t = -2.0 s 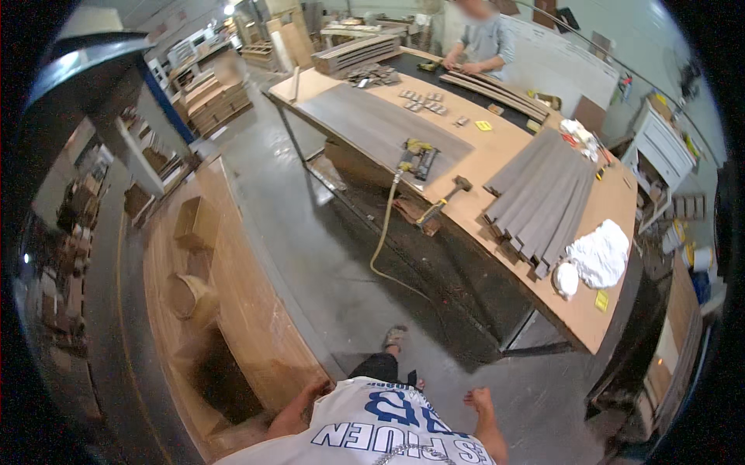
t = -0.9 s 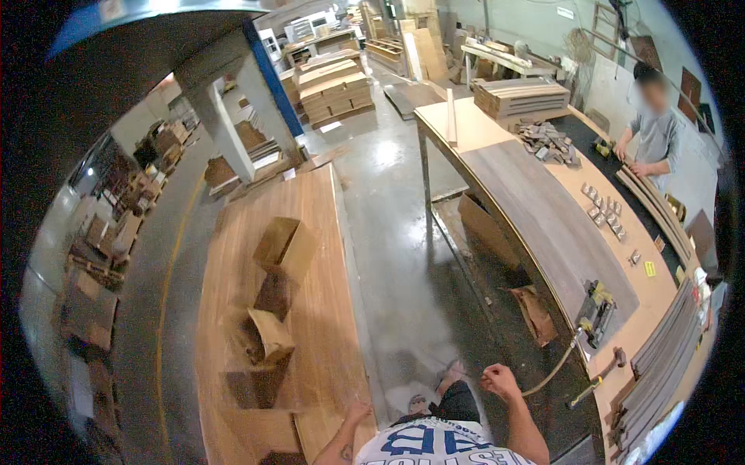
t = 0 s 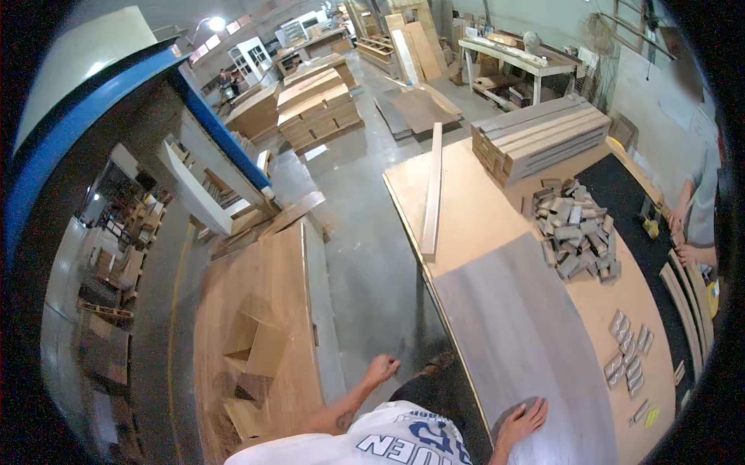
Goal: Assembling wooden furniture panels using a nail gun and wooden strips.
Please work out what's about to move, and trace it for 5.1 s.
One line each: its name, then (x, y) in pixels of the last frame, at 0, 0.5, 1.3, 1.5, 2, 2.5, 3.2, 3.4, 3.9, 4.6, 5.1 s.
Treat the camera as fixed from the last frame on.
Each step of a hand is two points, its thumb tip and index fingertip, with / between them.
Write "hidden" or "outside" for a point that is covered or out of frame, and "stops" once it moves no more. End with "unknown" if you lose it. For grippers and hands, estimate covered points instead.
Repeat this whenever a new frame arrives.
long wooden strip: (433, 186) (437, 173) (417, 200) (453, 215) (443, 219) (417, 166) (350, 230) (354, 233) (359, 231) (353, 244) (354, 249)
left hand: (400, 363)/(393, 368) (445, 219)/(427, 202) (448, 267)/(452, 266) (481, 279)/(481, 284) (456, 250)/(461, 253) (428, 208)/(439, 209) (312, 190)/(327, 188) (300, 195)/(319, 189) (281, 190)/(310, 200) (294, 207)/(316, 218) (291, 215)/(315, 227)
right hand: (525, 408)/(541, 401) (528, 413)/(541, 406) (506, 342)/(515, 337) (487, 319)/(495, 314) (447, 327)/(467, 322) (424, 260)/(444, 252) (419, 274)/(423, 263) (421, 273)/(423, 262) (426, 269)/(425, 258) (415, 253)/(409, 246) (405, 248)/(398, 243)

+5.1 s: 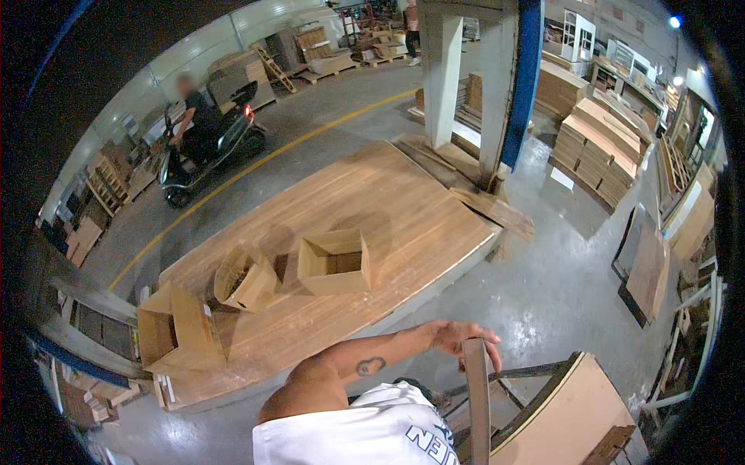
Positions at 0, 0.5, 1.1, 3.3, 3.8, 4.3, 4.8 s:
long wooden strip: (480, 421) (469, 442) outside (390, 406) stops
left hand: (502, 339)/(497, 370) (519, 336)/(506, 366) outside outside outside outside outside
right hand: (500, 427)/(505, 414) outside outside (404, 385)/(392, 386) (406, 386)/(393, 389) (405, 388)/(391, 390) (403, 393)/(389, 395)

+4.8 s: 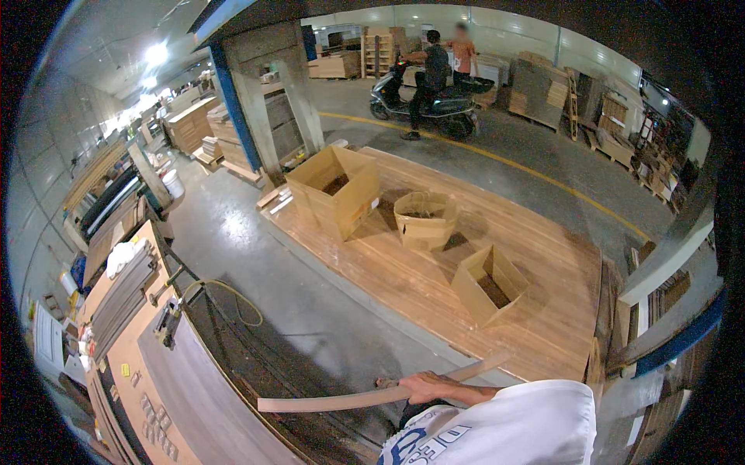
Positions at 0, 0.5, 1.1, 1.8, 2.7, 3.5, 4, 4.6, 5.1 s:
long wooden strip: (388, 395) (388, 395) (393, 392) (393, 395) (392, 396) (392, 396) (390, 395) (373, 402) (357, 397)
left hand: outside outside/(312, 462) outside/(304, 458) outside outside (319, 463)/(292, 464) (321, 455)/(305, 451) (536, 416)/(534, 409) (560, 317)/(518, 306)

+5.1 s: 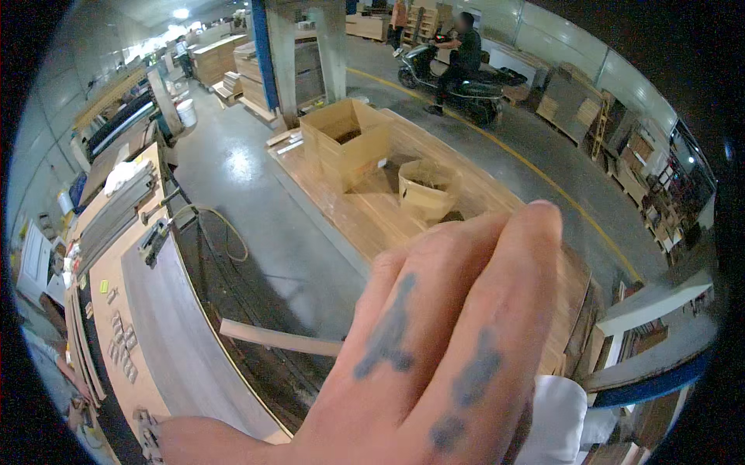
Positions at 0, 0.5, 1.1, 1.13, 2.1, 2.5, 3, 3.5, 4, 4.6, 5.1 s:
long wooden strip: (320, 346) (241, 341) (345, 350) (346, 350) (342, 349) (352, 346) (337, 355) (306, 346) (278, 396) (222, 450) outside
left hand: (545, 255)/(501, 242) (399, 293)/(345, 221) (309, 348)/(314, 344) (312, 353)/(317, 351) outside outside (241, 367)/(254, 372) (315, 383)/(322, 388) (283, 400)/(296, 393) outside/(222, 457) outside
right hand: (381, 362)/(378, 347) (383, 366)/(376, 352) (385, 363)/(381, 350) (384, 363)/(381, 350) (385, 363)/(384, 349) (387, 356)/(388, 342) (383, 365)/(379, 350) (374, 358)/(371, 342) (338, 386)/(330, 371) (342, 362)/(325, 343) (325, 402)/(306, 392)

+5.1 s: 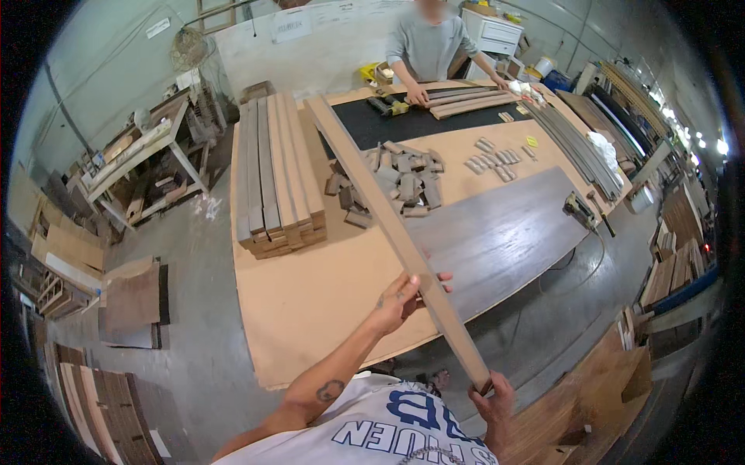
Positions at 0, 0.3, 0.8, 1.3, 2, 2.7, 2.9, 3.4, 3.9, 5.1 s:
long wooden strip: (397, 236) (371, 228) (346, 280) (344, 280) (264, 219) (293, 189) (284, 147) (299, 144) (300, 144) (324, 156)
left hand: (416, 272)/(427, 256) (401, 280)/(407, 258) (406, 336)/(384, 321) (384, 342)/(384, 321) (270, 285)/(281, 282) (271, 288)/(270, 281) (274, 300)/(264, 289) stops
right hand: (472, 392)/(486, 377) (453, 387)/(469, 366) (430, 418)/(440, 398) (413, 414)/(436, 398) (293, 370)/(305, 352) (299, 276)/(313, 259) (310, 222)/(323, 193) (310, 187)/(320, 165) (313, 191)/(325, 169) (383, 302)/(386, 301)

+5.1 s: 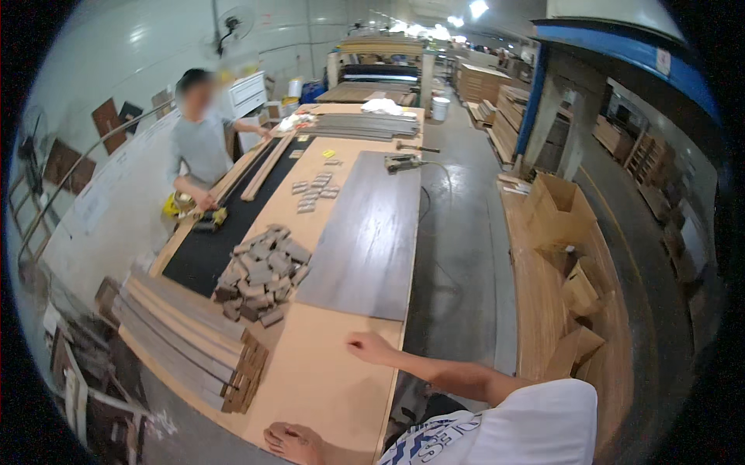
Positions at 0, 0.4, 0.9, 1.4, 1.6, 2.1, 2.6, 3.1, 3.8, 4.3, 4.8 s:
left hand: (290, 427)/(271, 428) (332, 368)/(317, 361) (634, 208)/(641, 196) (605, 173)/(608, 165) (582, 145)/(584, 139) (586, 138)/(581, 135) (528, 97)/(522, 98) (449, 250)/(456, 254) (439, 318)/(445, 324) (382, 332)/(378, 348) (386, 335)/(381, 352)
right hand: (349, 347)/(350, 345) (490, 387)/(494, 391) (519, 346)/(517, 352) (499, 312)/(500, 317) (497, 289)/(497, 294) (495, 271)/(497, 274) (504, 251)/(505, 256) (490, 247)/(493, 247) (426, 176)/(423, 169) (406, 173)/(403, 166) (404, 164)/(403, 158)

